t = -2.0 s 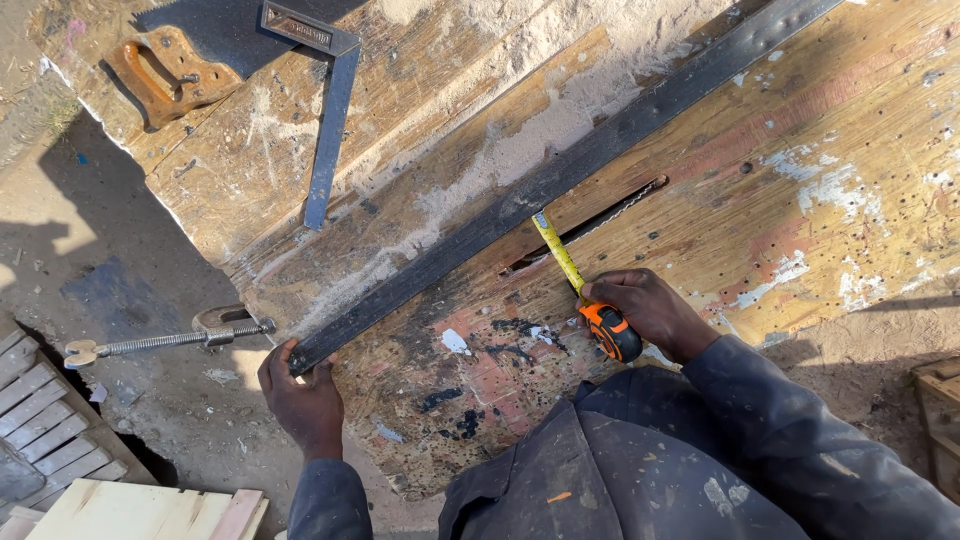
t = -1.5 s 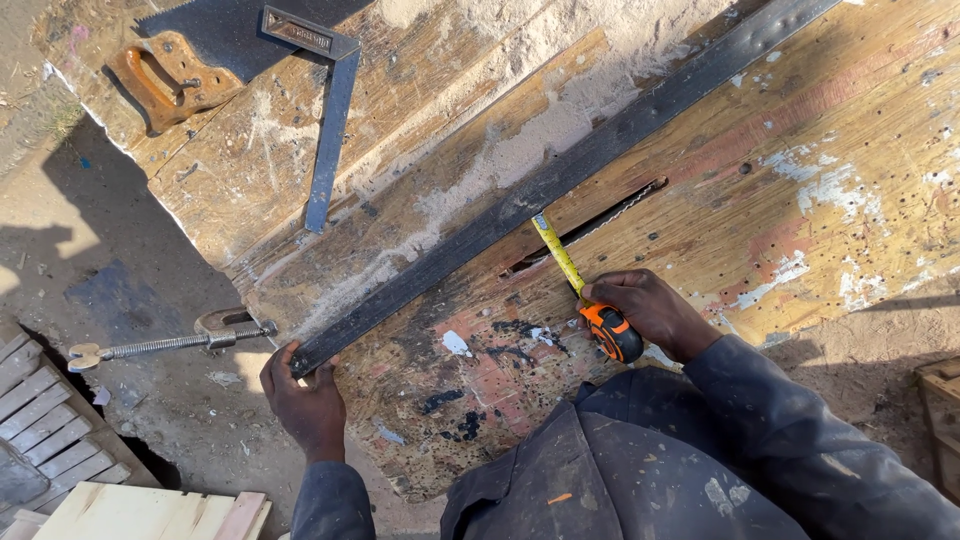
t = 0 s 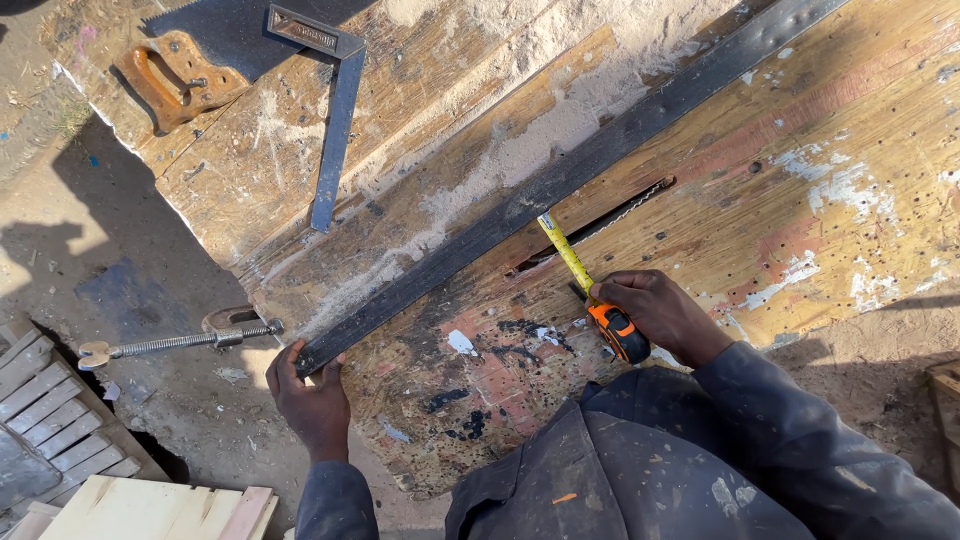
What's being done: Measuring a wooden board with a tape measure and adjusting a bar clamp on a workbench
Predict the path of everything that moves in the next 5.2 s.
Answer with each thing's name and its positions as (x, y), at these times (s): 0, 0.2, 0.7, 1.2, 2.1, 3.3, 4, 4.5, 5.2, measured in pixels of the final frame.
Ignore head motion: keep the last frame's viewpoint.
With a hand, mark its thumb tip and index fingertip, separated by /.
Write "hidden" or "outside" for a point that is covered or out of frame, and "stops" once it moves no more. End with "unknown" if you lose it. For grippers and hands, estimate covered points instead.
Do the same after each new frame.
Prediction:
orange and black tape measure: (617, 330) (617, 330) (618, 331) (618, 332) (682, 307) (691, 294) stops
left hand: (338, 354)/(303, 341) (339, 354)/(302, 341) (337, 358)/(303, 342) (336, 356)/(303, 342) (313, 359)/(287, 357) stops
right hand: (595, 287)/(584, 305) (594, 285)/(583, 305) (595, 284)/(583, 300) (596, 285)/(584, 302) (656, 262)/(641, 284) (657, 253)/(649, 277) stops

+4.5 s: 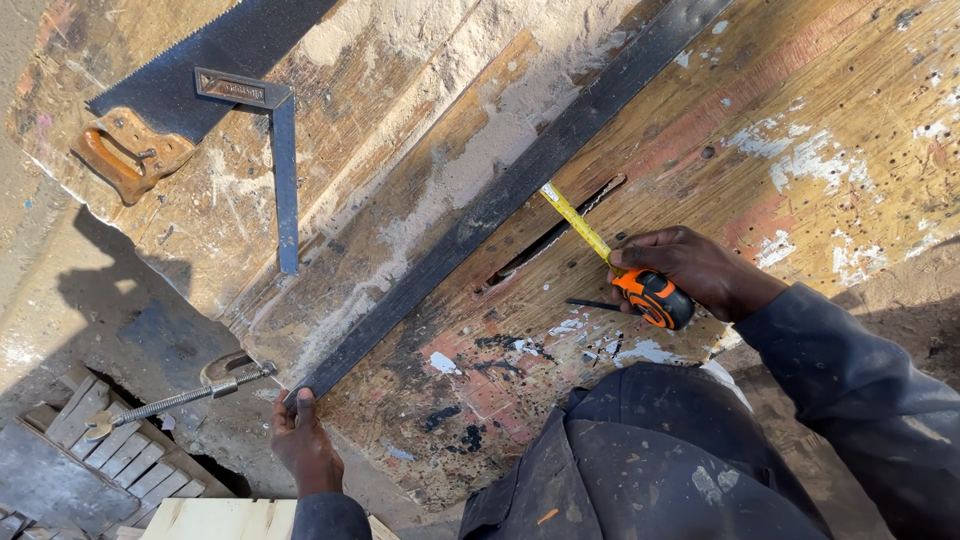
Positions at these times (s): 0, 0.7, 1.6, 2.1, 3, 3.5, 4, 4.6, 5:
orange and black tape measure: (653, 297) (652, 297) (647, 325) (584, 348) (590, 342) (590, 342) (589, 344) (653, 320) (659, 300)
left hand: (305, 391)/(281, 392) (305, 393)/(283, 392) (317, 394)/(277, 387) (328, 398)/(290, 388) (328, 395)/(296, 386) (329, 395)/(295, 386) (329, 397)/(296, 388) (324, 397)/(270, 396) (304, 395)/(294, 386)
right hand: (613, 258)/(608, 281) (614, 258)/(610, 283) (605, 288)/(604, 311) (551, 305)/(546, 319) (559, 300)/(553, 317) (559, 298)/(553, 314) (558, 301)/(551, 313) (610, 282)/(606, 305) (617, 263)/(614, 285)

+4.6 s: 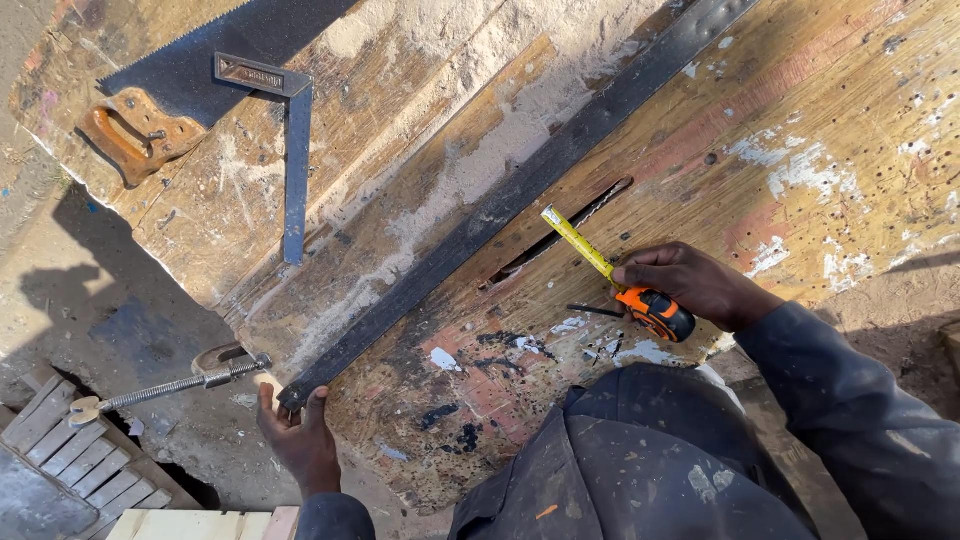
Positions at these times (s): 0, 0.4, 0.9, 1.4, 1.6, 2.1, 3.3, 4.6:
orange and black tape measure: (655, 312) (662, 292) (661, 291) (659, 291) (659, 292) (658, 293) (664, 303) (580, 374)
long dark metal bar: (552, 159) (551, 159) (549, 159) (547, 160) (546, 158) (545, 153) (541, 154) (535, 167)
left hand: (321, 386)/(265, 384) (298, 385)/(286, 378) (299, 384)/(285, 378) (299, 384)/(285, 379) (300, 384)/(289, 378) (300, 384)/(292, 376) (321, 397)/(267, 398) (322, 398)/(262, 402)
right hand: (616, 274)/(610, 297) (622, 256)/(618, 278) (621, 256)/(617, 279) (618, 256)/(616, 278) (619, 255)/(615, 279) (618, 257)/(615, 277) (656, 254)/(635, 268) (545, 336)/(541, 352)

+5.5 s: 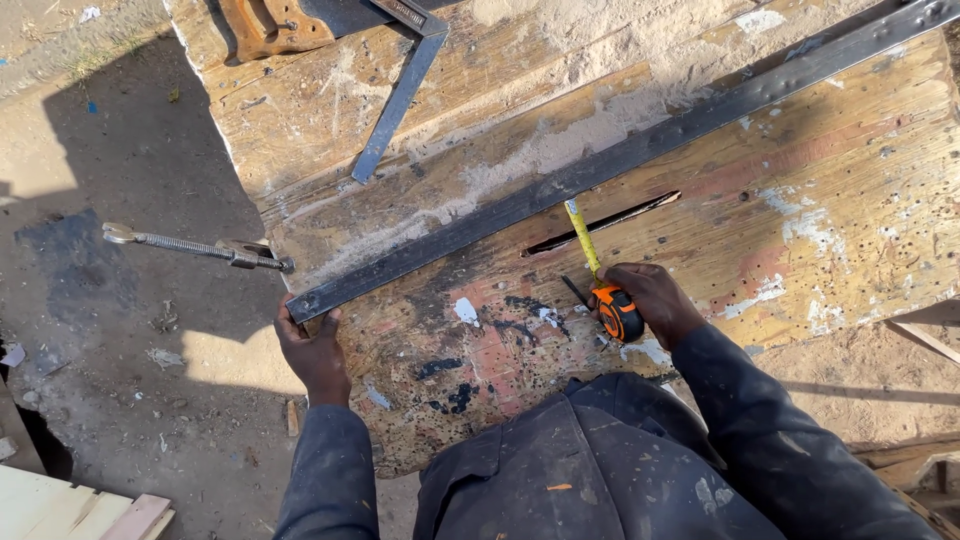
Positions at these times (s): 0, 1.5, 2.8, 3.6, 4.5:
orange and black tape measure: (615, 312) (618, 305) (638, 306) (619, 292) (622, 295)
long dark metal bar: (609, 162) (609, 163) (606, 169) (605, 181) (609, 189)
left hand: (343, 310)/(291, 296) (342, 308)/(292, 293) (349, 294)/(295, 283) (357, 286)/(309, 270) (356, 287)/(309, 272)
right hand: (595, 269)/(581, 284) (598, 260)/(581, 275) (623, 262)/(616, 286) (601, 254)/(593, 274) (606, 261)/(593, 278)

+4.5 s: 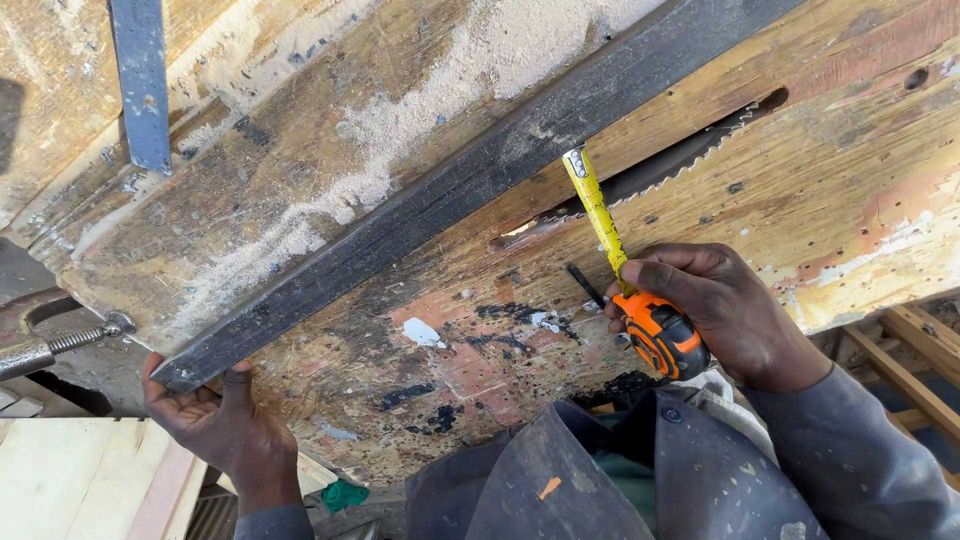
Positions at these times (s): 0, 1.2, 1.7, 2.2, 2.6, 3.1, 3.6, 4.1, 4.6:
orange and black tape measure: (660, 334) (788, 289) (800, 288) (805, 283) (808, 284) (796, 286) (798, 287) (794, 286) (788, 288)
long dark metal bar: (618, 78) (637, 51) (650, 47) (646, 48) (647, 50) (648, 48) (648, 48) (645, 47) (673, 42)
left hand: (240, 353)/(152, 359) (207, 368)/(189, 362) (217, 364)/(189, 354) (214, 364)/(187, 355) (216, 362)/(189, 355) (213, 362)/(186, 352) (212, 363)/(187, 353) (215, 365)/(177, 352) (210, 356)/(146, 365)
right hand: (629, 270)/(608, 295) (746, 221)/(715, 249) (765, 215)/(716, 241) (757, 214)/(722, 256) (765, 211)/(720, 239) (752, 217)/(714, 239) (749, 219)/(720, 250) (750, 218)/(710, 239) (748, 216)/(708, 239)

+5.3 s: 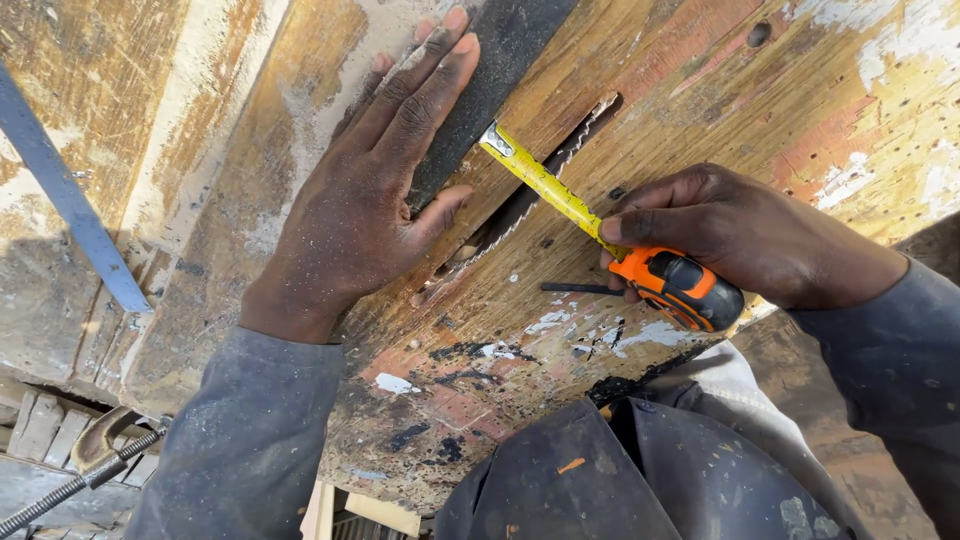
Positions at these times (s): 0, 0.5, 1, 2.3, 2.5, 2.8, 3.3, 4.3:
orange and black tape measure: (679, 288) (679, 291) (680, 294) (566, 374) (567, 375) (566, 374) (558, 376) (557, 371)
long dark metal bar: (483, 81) (486, 80) (487, 82) (467, 96) (468, 96) (466, 99) (464, 111) (473, 103)
left hand: (466, 186)/(467, 52) (452, 174)/(470, 57) (450, 180)/(472, 60) (243, 457)/(191, 464) (243, 456)/(190, 464) (242, 457)/(190, 464) (227, 472)/(147, 494) (228, 457)/(169, 476)
right hand: (604, 229)/(596, 265) (606, 231)/(600, 271) (602, 234)/(602, 278) (513, 325)/(511, 334) (514, 323)/(515, 338) (513, 321)/(520, 341) (506, 321)/(512, 341) (511, 314)/(523, 339)

